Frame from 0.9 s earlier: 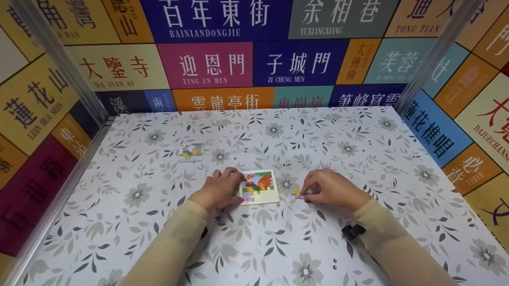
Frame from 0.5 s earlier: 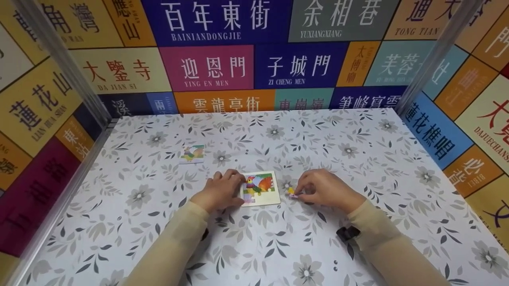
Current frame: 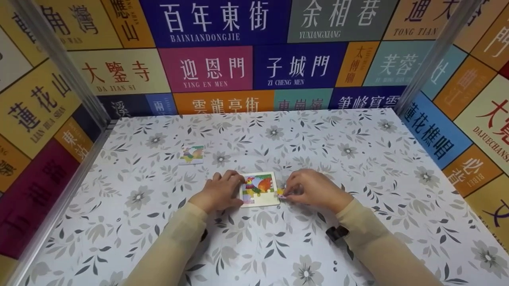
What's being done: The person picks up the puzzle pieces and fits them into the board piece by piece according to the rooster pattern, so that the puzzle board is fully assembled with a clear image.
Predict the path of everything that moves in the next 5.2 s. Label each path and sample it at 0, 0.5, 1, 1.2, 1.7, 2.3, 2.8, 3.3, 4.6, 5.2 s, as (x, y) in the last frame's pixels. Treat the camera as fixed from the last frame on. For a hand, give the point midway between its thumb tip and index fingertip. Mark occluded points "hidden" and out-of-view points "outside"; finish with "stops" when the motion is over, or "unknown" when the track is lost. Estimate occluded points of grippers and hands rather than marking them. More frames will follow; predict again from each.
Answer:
yellow and purple puzzle piece: (281, 194) (276, 196) (270, 197) (268, 196) (260, 198) stops
right hand: (290, 194) (285, 196) (279, 196) (277, 197) (270, 198) (266, 198) (266, 198) (271, 198) (312, 190) (324, 194)

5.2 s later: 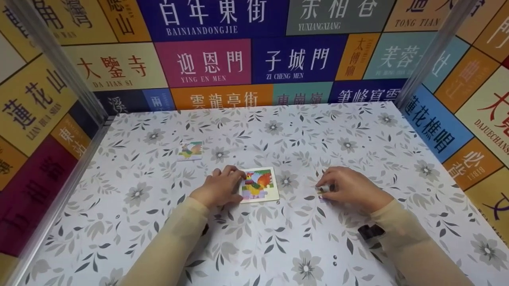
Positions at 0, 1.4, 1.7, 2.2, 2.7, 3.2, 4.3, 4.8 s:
green and purple puzzle piece: (323, 192) (321, 194) (316, 193) (312, 193) (304, 192) (290, 193) (273, 193) (268, 193)
right hand: (324, 189) (328, 195) (325, 194) (321, 193) (312, 192) (298, 193) (281, 192) (277, 192)

